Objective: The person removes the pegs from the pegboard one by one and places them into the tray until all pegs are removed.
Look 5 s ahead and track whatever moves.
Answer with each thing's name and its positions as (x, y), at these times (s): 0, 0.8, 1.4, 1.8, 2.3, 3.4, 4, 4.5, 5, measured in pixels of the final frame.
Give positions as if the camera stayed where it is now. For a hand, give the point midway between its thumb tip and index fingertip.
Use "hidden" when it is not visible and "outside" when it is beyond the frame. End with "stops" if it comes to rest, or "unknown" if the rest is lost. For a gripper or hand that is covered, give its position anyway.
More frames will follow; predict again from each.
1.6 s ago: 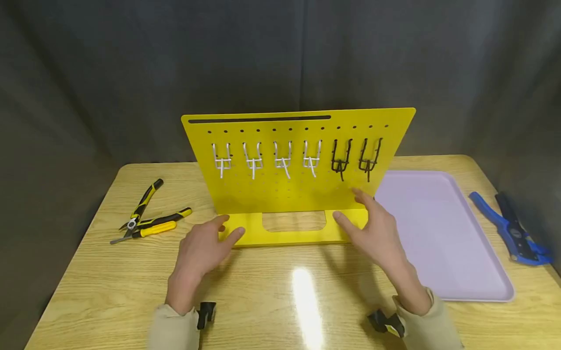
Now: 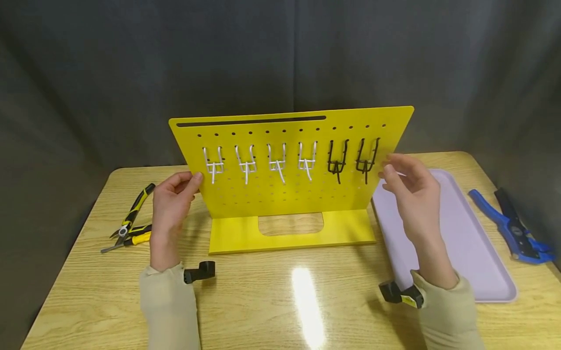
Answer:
black wire peg hook: (366, 163) (366, 161) (366, 160) (367, 161) (370, 166) (406, 185) (402, 191) (395, 192) (392, 193)
right hand: (380, 164) (359, 177) (358, 178) (363, 178) (373, 179) (415, 187) (409, 185) (401, 183) (398, 181)

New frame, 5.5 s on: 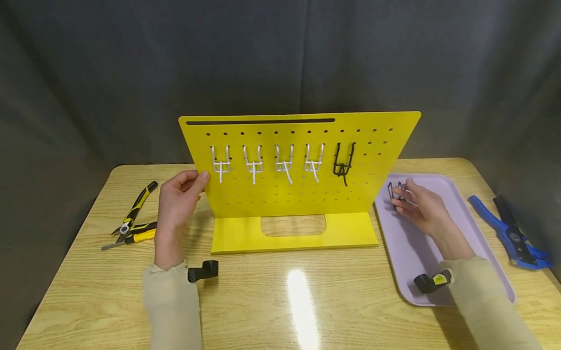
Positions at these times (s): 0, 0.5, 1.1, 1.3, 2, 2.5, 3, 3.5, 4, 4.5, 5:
black wire peg hook: (343, 165) (343, 165) (343, 165) (343, 165) (343, 165) (343, 165) (343, 166) (343, 165) (345, 167) (346, 171) (364, 186)
right hand: (396, 180) (399, 179) (409, 173) (397, 178) (364, 188) (349, 184) (341, 180) (340, 180) (343, 183) (348, 186) (364, 198)

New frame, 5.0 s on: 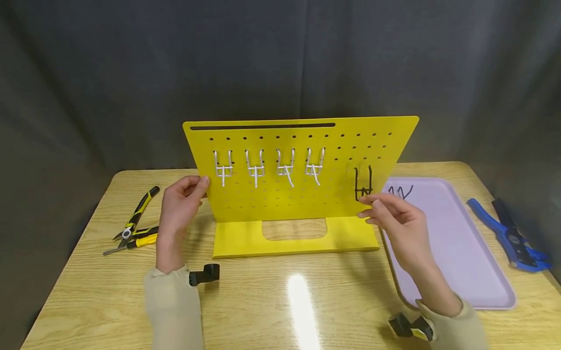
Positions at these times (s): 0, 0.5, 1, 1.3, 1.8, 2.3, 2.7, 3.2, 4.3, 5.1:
black wire peg hook: (364, 189) (376, 197) (385, 200) (385, 202) (394, 206) (419, 210) (442, 210) (434, 210) (432, 206) (435, 206)
right hand: (364, 200) (379, 204) (387, 204) (391, 205) (400, 206) (426, 206) (443, 204) (439, 199) (434, 192) (453, 177)

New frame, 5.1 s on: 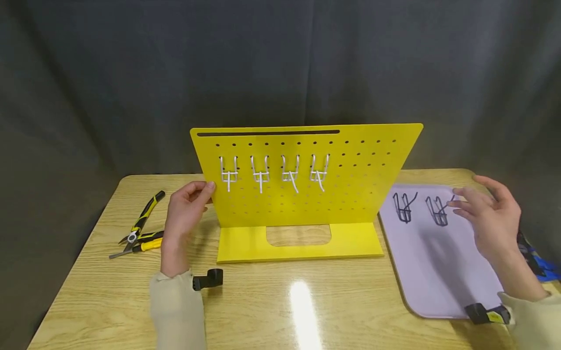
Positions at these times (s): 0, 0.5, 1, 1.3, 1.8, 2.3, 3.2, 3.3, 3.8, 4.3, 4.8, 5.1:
white wire peg hook: (319, 173) (319, 173) (319, 173) (319, 173) (319, 173) (318, 172) (319, 172) (319, 172) (328, 175) (344, 187) (367, 206) (379, 215)
right hand: (458, 183) (394, 198) (349, 213) (339, 207) (327, 190) (318, 186) (316, 188) (317, 188) (325, 191) (343, 201) (366, 215) (377, 221)

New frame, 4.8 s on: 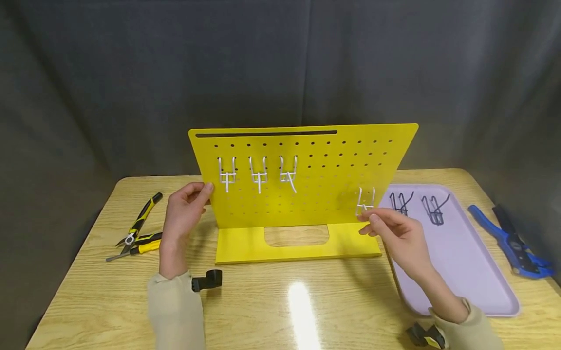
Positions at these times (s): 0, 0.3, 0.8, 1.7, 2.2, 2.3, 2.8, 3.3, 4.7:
white wire peg hook: (365, 205) (376, 214) (396, 222) (400, 228) (401, 233) stops
right hand: (363, 214) (374, 221) (398, 225) (401, 224) (403, 224) (404, 224) (401, 221) (407, 218) (340, 217)

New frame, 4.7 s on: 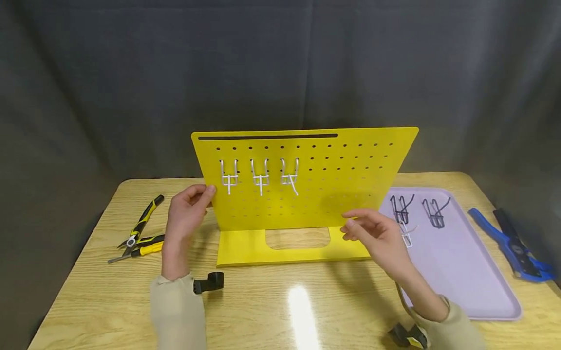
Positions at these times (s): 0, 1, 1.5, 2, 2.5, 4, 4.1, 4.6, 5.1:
white wire peg hook: (290, 176) (290, 176) (289, 175) (289, 175) (290, 178) (357, 211) (365, 209) (405, 217) (438, 224)
right hand: (342, 219) (296, 194) (290, 189) (289, 191) (292, 191) (363, 209) (371, 208) (405, 213) (438, 218)

